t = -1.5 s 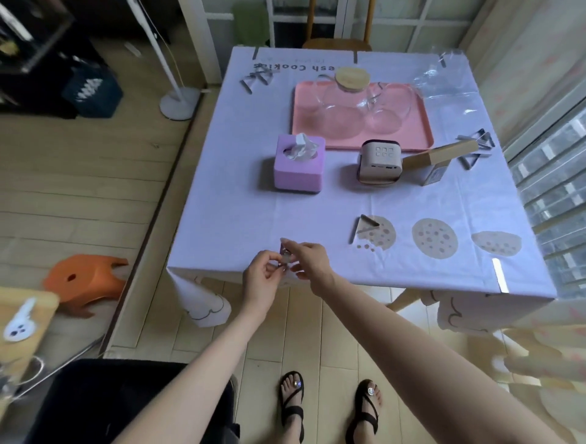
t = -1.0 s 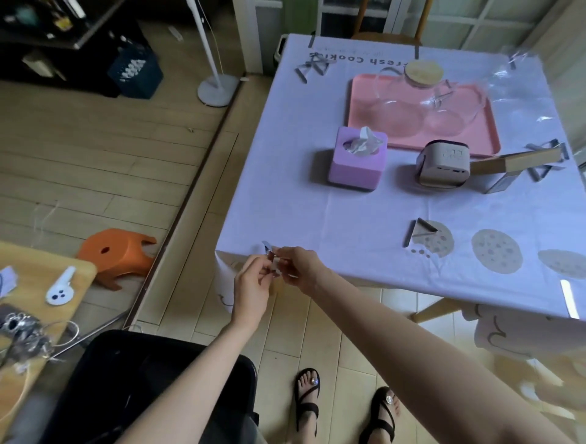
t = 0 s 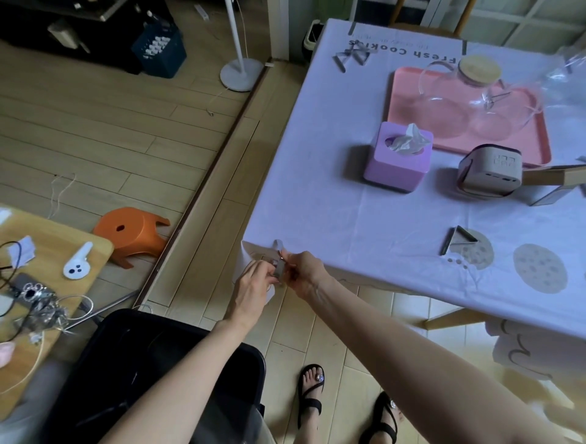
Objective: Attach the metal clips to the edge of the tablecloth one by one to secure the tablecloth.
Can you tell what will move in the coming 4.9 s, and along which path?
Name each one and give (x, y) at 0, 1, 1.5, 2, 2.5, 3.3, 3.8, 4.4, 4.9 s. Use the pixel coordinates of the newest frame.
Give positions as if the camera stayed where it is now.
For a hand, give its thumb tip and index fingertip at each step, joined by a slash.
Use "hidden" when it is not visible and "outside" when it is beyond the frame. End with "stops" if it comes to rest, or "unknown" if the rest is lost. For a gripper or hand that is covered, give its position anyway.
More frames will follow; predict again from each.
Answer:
metal tablecloth clip: (279, 255) (276, 250) (274, 254) (279, 260) (281, 261) (282, 256) (285, 246) stops
left hand: (267, 280)/(272, 277) (266, 275)/(271, 276) (258, 270)/(263, 276) (271, 277)/(272, 285) (270, 282)/(272, 286) (284, 274)/(276, 274) (286, 268)/(271, 250) (264, 268)/(281, 239) (273, 273)/(281, 243)
right hand: (279, 260)/(280, 257) (281, 260)/(283, 244) (273, 275)/(275, 245) (283, 280)/(279, 252) (295, 279)/(295, 284) (281, 283)/(281, 281) (285, 265)/(283, 263) (280, 272)/(277, 265) (293, 269)/(298, 241)

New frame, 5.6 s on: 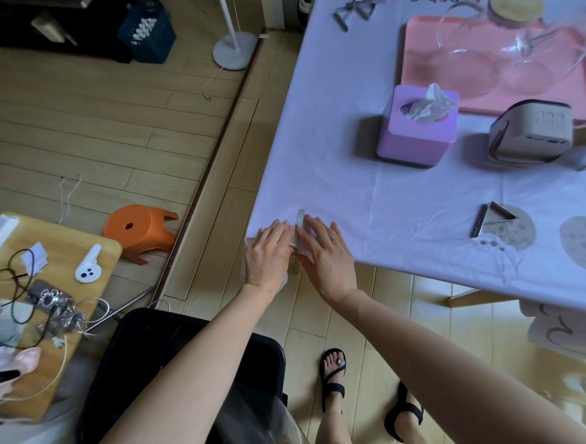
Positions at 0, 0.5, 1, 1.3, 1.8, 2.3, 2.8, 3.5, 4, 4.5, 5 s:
metal tablecloth clip: (492, 217) (492, 217) (492, 217) (482, 219) (478, 257) (472, 272) (461, 276) (458, 284) (458, 285) (450, 289) (447, 278)
left hand: (287, 259)/(293, 236) (290, 259)/(290, 236) (387, 253)/(384, 244) (429, 256)/(428, 249) (477, 263)/(468, 251) (462, 264)/(470, 257) (458, 293)/(478, 297) (452, 300)/(467, 310) (450, 303)/(462, 316) (436, 299)/(448, 310) (433, 296)/(445, 299)
right hand: (302, 255)/(303, 228) (307, 254)/(307, 229) (458, 226)/(466, 208) (498, 227)/(484, 215) (511, 250)/(512, 252) (494, 285)/(499, 287) (469, 293)/(473, 303) (463, 300)/(464, 307) (462, 304)/(476, 315) (452, 316)/(465, 318) (447, 297)/(448, 291)

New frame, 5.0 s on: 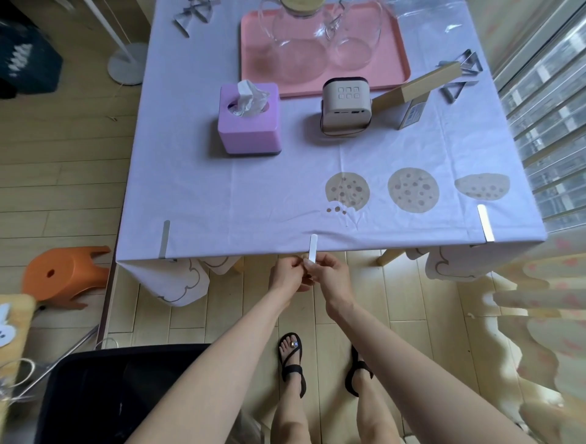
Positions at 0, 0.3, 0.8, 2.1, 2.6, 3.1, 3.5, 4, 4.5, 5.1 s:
metal tablecloth clip: (313, 249) (312, 245) (316, 245) (318, 249) (317, 239) (316, 232) stops
left hand: (305, 267)/(315, 267) (305, 263)/(316, 263) (312, 260)/(318, 265) (316, 268)/(311, 230) (309, 261)/(314, 232) (308, 254)/(315, 233) (308, 261)/(308, 231) (312, 267)/(307, 232) (318, 250)/(312, 220) (317, 254)/(311, 223)
right hand: (306, 266)/(304, 261) (307, 263)/(307, 258) (315, 258)/(316, 263) (316, 264)/(327, 229) (319, 252)/(325, 230) (320, 250)/(326, 232) (327, 253)/(329, 225) (378, 251)/(383, 220) (455, 249)/(468, 219) (473, 249)/(473, 214)

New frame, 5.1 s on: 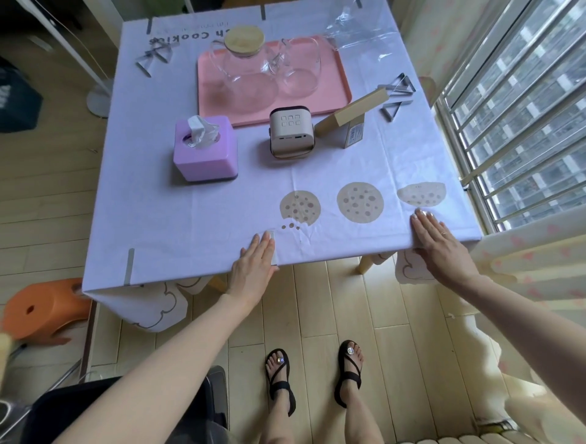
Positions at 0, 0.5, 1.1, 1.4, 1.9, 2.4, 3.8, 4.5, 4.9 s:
metal tablecloth clip: (394, 110) (394, 110) (394, 110) (394, 110) (394, 110) (394, 110) (437, 192) (449, 199) (454, 199)
left hand: (275, 269)/(268, 240) (271, 285)/(264, 255) (345, 255)/(344, 236) (406, 232)/(401, 215) (422, 150)/(408, 134) (410, 129)/(397, 120) (458, 188)/(471, 184) (469, 184)/(487, 187) (480, 190)/(490, 190)
right hand: (420, 252)/(416, 220) (437, 244)/(415, 217) (429, 260)/(415, 236) (463, 231)/(451, 208) (454, 144)/(443, 129) (453, 125)/(436, 119) (451, 178)/(447, 184) (467, 189)/(475, 189) (474, 194)/(482, 196)

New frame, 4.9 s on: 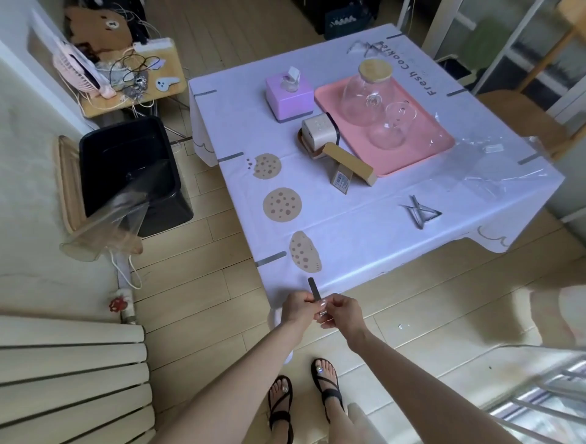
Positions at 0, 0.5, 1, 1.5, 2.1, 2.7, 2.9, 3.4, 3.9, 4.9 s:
metal tablecloth clip: (315, 291) (314, 293) (313, 296) (314, 296) (317, 302) (312, 293) (310, 292) (308, 288) (308, 285) (305, 277)
left hand: (323, 304)/(321, 308) (322, 304)/(324, 310) (322, 302)/(320, 309) (322, 305)/(322, 307) (329, 319)/(323, 314) (324, 317)/(307, 304) (320, 313)/(297, 281) (312, 319)/(295, 289) (313, 312)/(297, 283) (311, 308)/(303, 283)
right hand: (326, 309)/(320, 309) (324, 309)/(317, 313) (322, 308)/(317, 313) (323, 306)/(320, 315) (319, 307)/(322, 319) (313, 301)/(319, 309) (314, 301)/(316, 306) (316, 304)/(315, 303) (325, 296)/(327, 286) (319, 301)/(309, 276)

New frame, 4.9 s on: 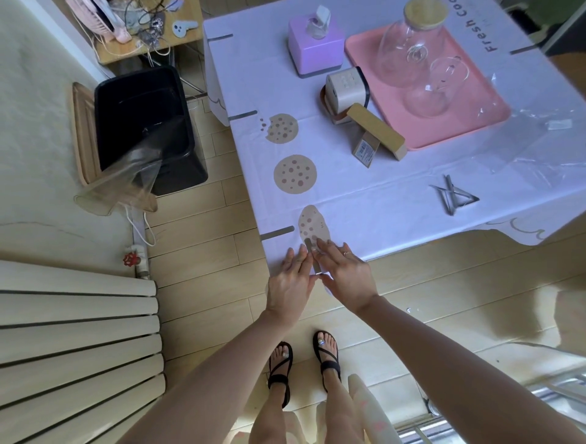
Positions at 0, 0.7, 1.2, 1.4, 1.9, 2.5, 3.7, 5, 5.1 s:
metal tablecloth clip: (457, 196) (457, 196) (457, 196) (457, 196) (457, 196) (472, 187) (490, 228) (467, 229) (466, 226)
left hand: (315, 289)/(310, 261) (311, 284)/(303, 256) (312, 300)/(306, 266) (314, 281)/(311, 250) (384, 231)/(381, 214) (454, 211)/(445, 207) (466, 242)/(478, 242) (457, 245)/(471, 255) (456, 242)/(470, 252)
right hand: (325, 282)/(316, 255) (321, 286)/(317, 259) (319, 288)/(313, 261) (325, 275)/(318, 256) (451, 220)/(448, 208) (476, 195)/(481, 196) (491, 229)/(503, 240) (470, 244)/(464, 242) (470, 242)/(465, 240)

